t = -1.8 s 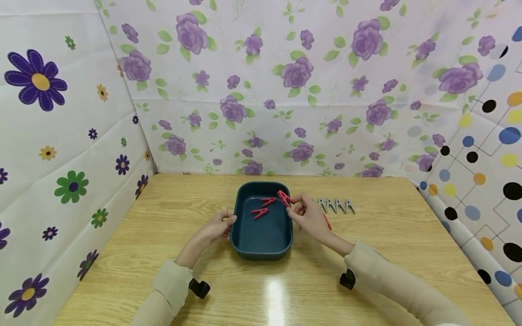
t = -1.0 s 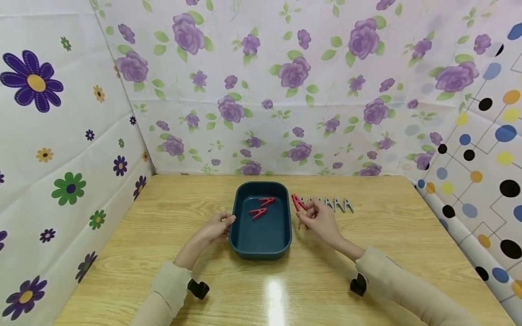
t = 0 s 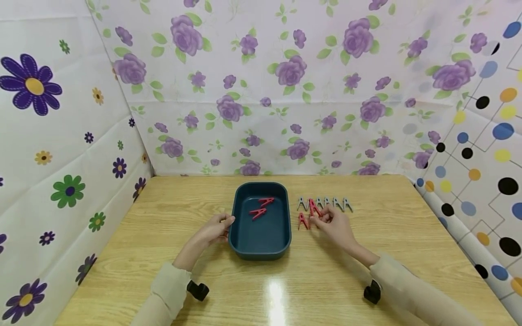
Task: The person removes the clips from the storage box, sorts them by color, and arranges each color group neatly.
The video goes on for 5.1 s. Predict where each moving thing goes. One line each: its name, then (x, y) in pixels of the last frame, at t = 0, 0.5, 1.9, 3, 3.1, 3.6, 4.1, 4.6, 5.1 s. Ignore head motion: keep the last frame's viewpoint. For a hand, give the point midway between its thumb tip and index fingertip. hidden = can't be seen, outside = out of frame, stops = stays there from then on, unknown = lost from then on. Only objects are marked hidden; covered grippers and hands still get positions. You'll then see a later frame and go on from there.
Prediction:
red clothespin: (313, 207) (321, 211) (330, 219) (329, 215) (329, 214) (330, 216) stops
right hand: (311, 216) (319, 219) (328, 225) (322, 218) (321, 218) (315, 217) (306, 214) (300, 213) (295, 209)

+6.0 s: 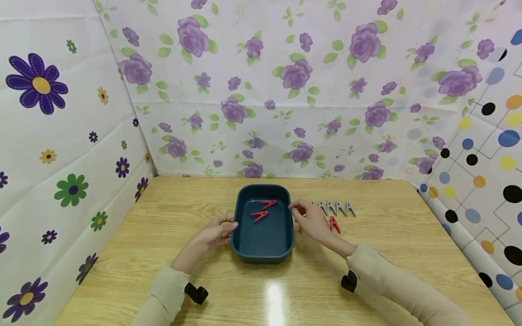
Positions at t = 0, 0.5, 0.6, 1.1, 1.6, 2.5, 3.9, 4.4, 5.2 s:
red clothespin: (260, 216) (260, 216) (260, 216) (260, 216) (260, 216) (258, 216) (260, 217) (262, 219) (267, 203)
right hand: (287, 207) (280, 208) (279, 208) (269, 210) (264, 212) (257, 216) (253, 219) (260, 216) (265, 203)

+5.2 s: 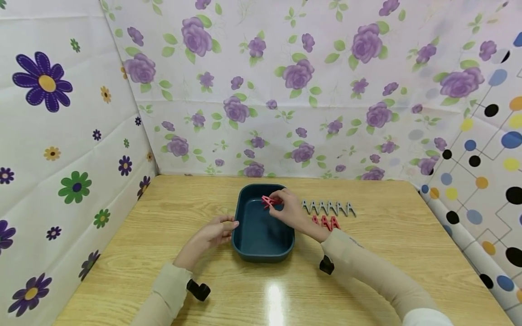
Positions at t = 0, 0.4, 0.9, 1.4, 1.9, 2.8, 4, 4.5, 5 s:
red clothespin: (268, 202) (277, 198) (293, 196) (306, 197) (317, 209) (343, 215) (347, 218) stops
right hand: (267, 203) (275, 200) (288, 196) (301, 196) (310, 208) (336, 217) (339, 219) stops

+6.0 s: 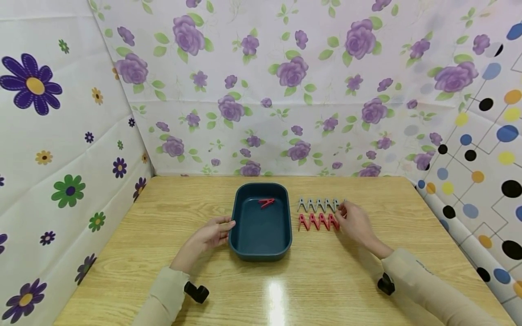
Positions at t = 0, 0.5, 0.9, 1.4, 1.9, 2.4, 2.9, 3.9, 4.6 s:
right hand: (333, 211) (329, 205) (324, 204) (319, 199) (316, 197) (312, 198) (310, 198) (294, 196) (286, 194)

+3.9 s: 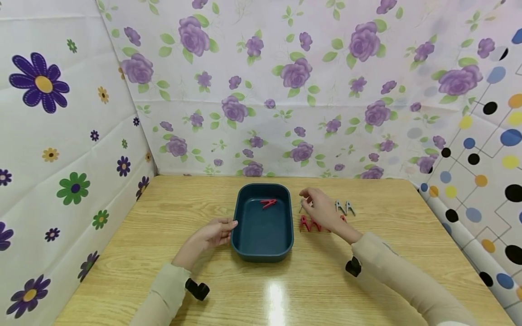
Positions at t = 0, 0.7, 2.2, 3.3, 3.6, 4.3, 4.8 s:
red clothespin: (269, 203) (269, 203) (269, 203) (264, 204) (262, 206) (262, 206) (260, 197)
right hand: (296, 196) (288, 195) (266, 200) (257, 206) (258, 211) (261, 209) (258, 200)

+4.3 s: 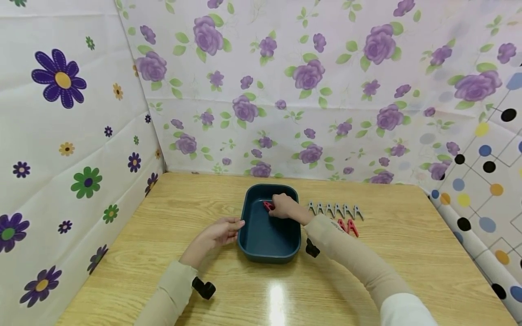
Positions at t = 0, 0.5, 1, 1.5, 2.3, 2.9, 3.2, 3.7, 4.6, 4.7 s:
red clothespin: (269, 206) (268, 198) (271, 194) (274, 197) (281, 191) (293, 188) (300, 189) (308, 193) (323, 200) (324, 201)
right hand: (268, 209) (266, 201) (269, 197) (272, 199) (279, 193) (291, 191) (297, 192) (303, 196) (318, 203) (319, 203)

